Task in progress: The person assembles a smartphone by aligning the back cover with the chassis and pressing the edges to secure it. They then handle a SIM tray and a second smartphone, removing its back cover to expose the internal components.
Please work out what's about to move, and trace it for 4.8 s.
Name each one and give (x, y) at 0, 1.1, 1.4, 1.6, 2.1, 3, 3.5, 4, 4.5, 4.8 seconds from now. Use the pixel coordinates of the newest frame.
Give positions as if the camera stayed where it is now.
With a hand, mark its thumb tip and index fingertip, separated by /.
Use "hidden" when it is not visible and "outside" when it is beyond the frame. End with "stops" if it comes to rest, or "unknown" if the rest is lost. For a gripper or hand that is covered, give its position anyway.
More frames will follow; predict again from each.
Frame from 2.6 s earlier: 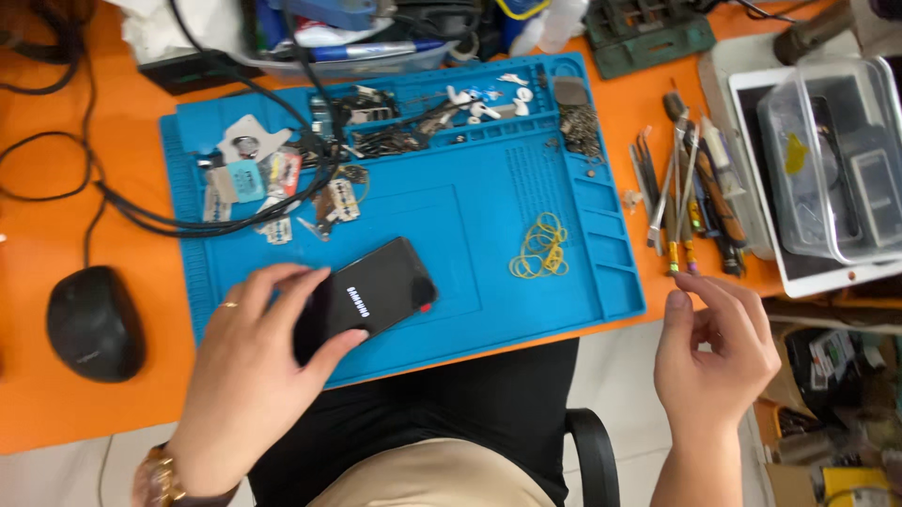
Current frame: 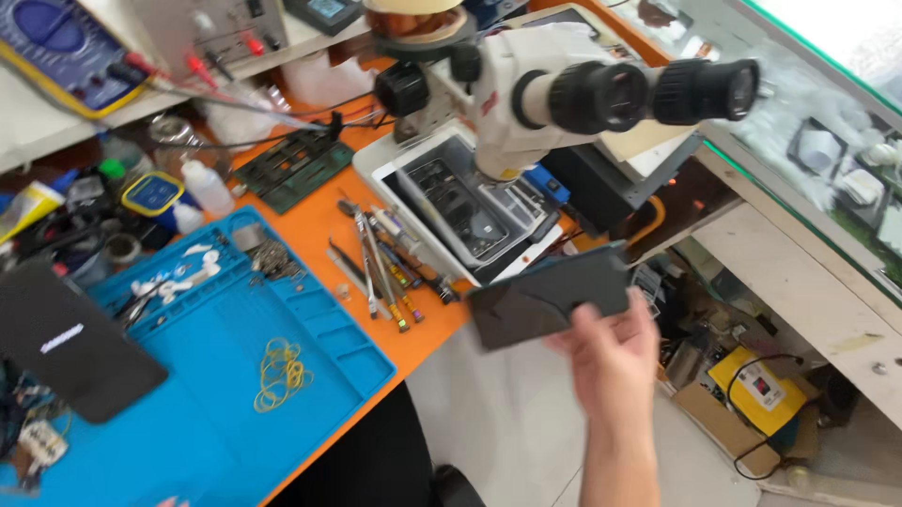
teal smartphone body: (550, 296) outside outside outside outside outside outside outside outside outside
Gillette razor blade: outside outside outside outside outside outside (17, 502) (86, 490) hidden hidden
right hand: (580, 321)/(602, 290) outside/(148, 501) (33, 498)/(47, 466) outside/(1, 446) outside outside/(1, 486) (99, 465)/(119, 452) (104, 502)/(98, 481) outside outside

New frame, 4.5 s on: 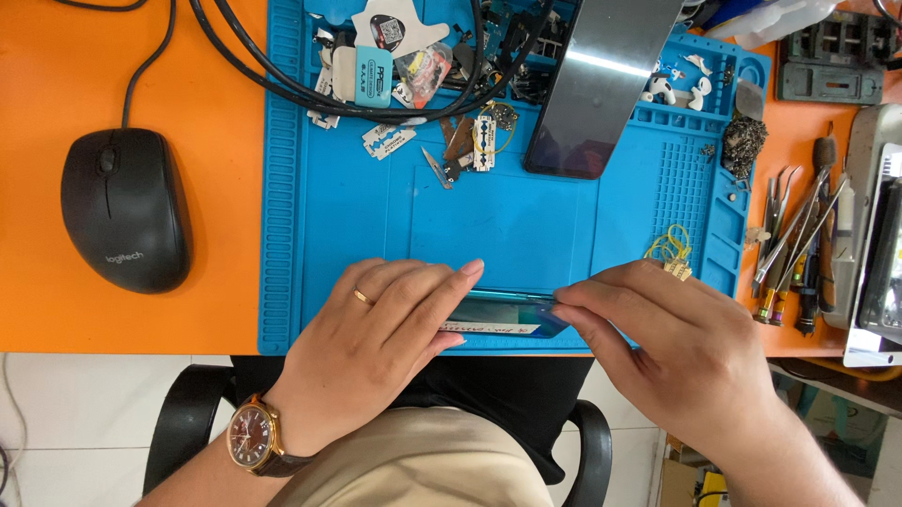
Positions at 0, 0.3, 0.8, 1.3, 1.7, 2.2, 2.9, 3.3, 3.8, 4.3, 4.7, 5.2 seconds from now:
teal smartphone body: (472, 306) (473, 304) (473, 304) (476, 305) (483, 317) (476, 338) (469, 347) (461, 347) (487, 329) (491, 327) (494, 337) (485, 339)
Gillette razor blade: hidden hidden hidden hidden hidden hidden (480, 334) (461, 333) (556, 239) stops
left hand: (462, 339)/(476, 274) (460, 337)/(475, 274) (460, 336)/(476, 273) (460, 335)/(476, 274) (467, 334)/(483, 287) (452, 334)/(446, 309) (477, 385)/(469, 366) (484, 422)/(469, 359) (486, 351)/(472, 346) (478, 326)/(474, 337) (482, 333)/(468, 340) (470, 324)/(463, 343)
right hand: (562, 321)/(564, 305) (562, 320)/(561, 305) (566, 322)/(564, 304) (564, 321)/(562, 311) (540, 355)/(535, 335) (507, 369)/(520, 369) (503, 364)/(517, 372) (494, 361)/(522, 378) (637, 300)/(628, 227) (495, 341)/(523, 351) (511, 354)/(503, 355) (514, 351)/(506, 364)

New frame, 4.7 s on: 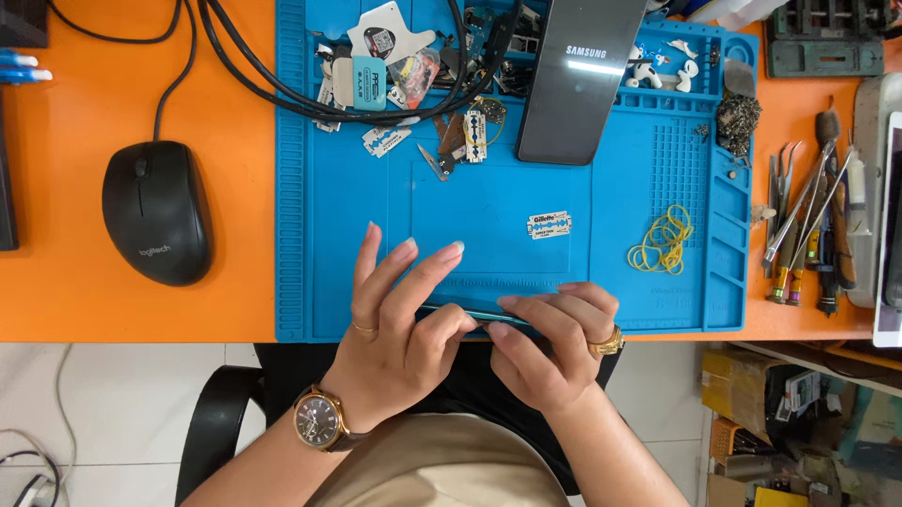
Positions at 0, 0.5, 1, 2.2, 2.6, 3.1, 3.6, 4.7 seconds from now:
teal smartphone body: (488, 317) (478, 317) (479, 316) (478, 303) (479, 302) (479, 312) (477, 300) (475, 308)
left hand: (478, 315)/(463, 320) (465, 306)/(457, 322) (467, 303)/(457, 323) (507, 309)/(493, 323) (506, 306)/(492, 322) (509, 309)/(492, 332) (497, 298)/(496, 322) (491, 313)/(488, 339)
right hand: (505, 332)/(496, 333) (503, 325)/(498, 339) (520, 318)/(516, 340) (528, 324)/(560, 338) (532, 332)/(577, 349) (546, 335)/(579, 354) (543, 324)/(575, 343) (546, 358)/(557, 377)

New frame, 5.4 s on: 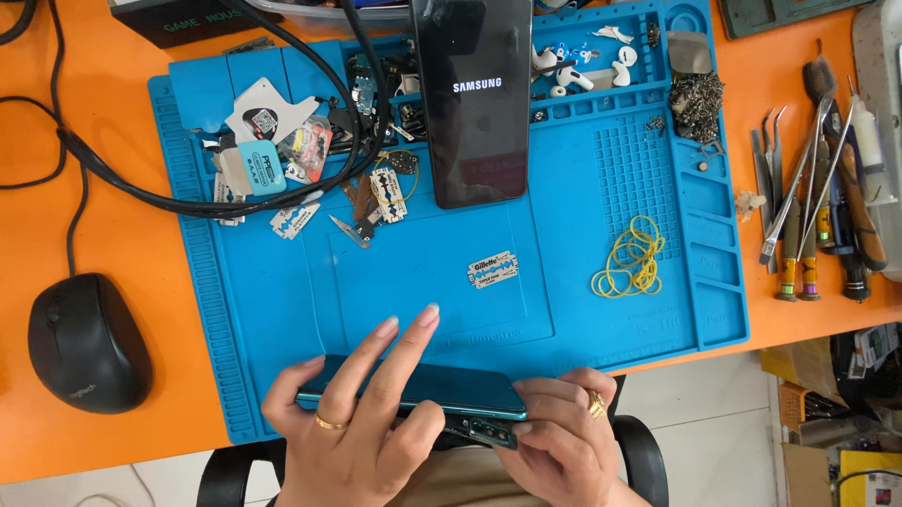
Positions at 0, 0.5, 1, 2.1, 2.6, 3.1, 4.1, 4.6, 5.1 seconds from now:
teal smartphone body: (416, 390) (409, 384) (415, 357) (405, 398) (415, 362) (420, 376) (293, 454) (275, 447) (247, 420)
phone back cover with white label: (454, 427) (445, 425) (450, 380) (428, 441) (419, 412) (425, 397) (432, 423) (438, 403) (398, 452)
left hand: (425, 402)/(425, 428) (413, 403)/(417, 427) (426, 355)/(418, 382) (393, 409)/(397, 439) (329, 382)/(342, 355) (355, 396)/(316, 328) (299, 489)/(363, 412) outside/(400, 410) outside/(364, 349)
right hand: (495, 435)/(526, 441) (512, 404)/(520, 429) (499, 389)/(524, 407) (490, 439)/(508, 447) (506, 412)/(479, 412) (489, 420)/(491, 402) (410, 452)/(423, 430) (443, 418)/(457, 377) (398, 475)/(377, 423)

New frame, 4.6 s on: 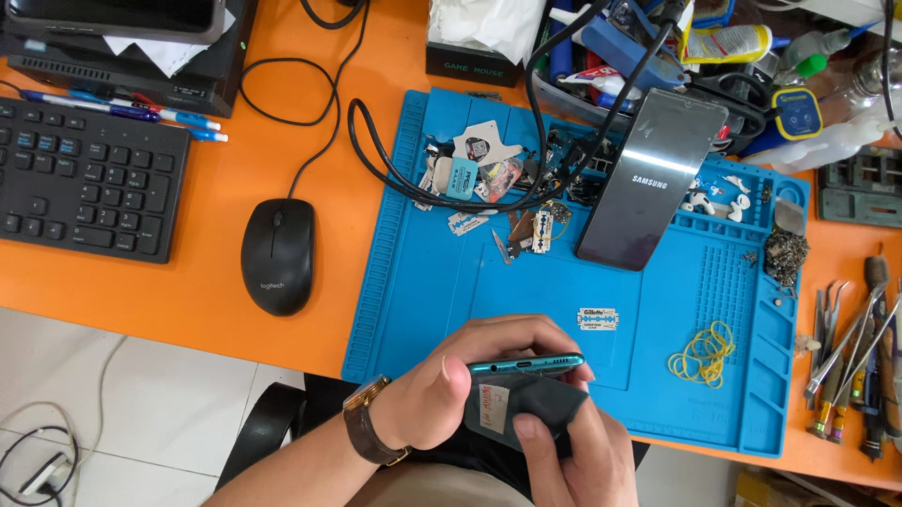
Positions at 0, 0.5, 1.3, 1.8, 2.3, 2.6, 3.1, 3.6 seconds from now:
teal smartphone body: (524, 365) (508, 341) (454, 332) (393, 314) (375, 296) (364, 304) (341, 290) (348, 299)
phone back cover with white label: (519, 411) (500, 432) (435, 463) (441, 471) (502, 404) stops
left hand: (449, 367)/(579, 381) (427, 359)/(561, 329) (388, 364)/(444, 302) (337, 402)/(374, 321) (291, 305)/(349, 265) (288, 315)/(342, 274) (271, 300)/(328, 267) (279, 309)/(338, 280)
right hand: (526, 424)/(537, 397) (493, 452)/(490, 402) (459, 489)/(448, 454) outside/(468, 467) (490, 480)/(503, 416) (485, 419)/(472, 380) (486, 423)/(476, 386) (482, 421)/(465, 383)

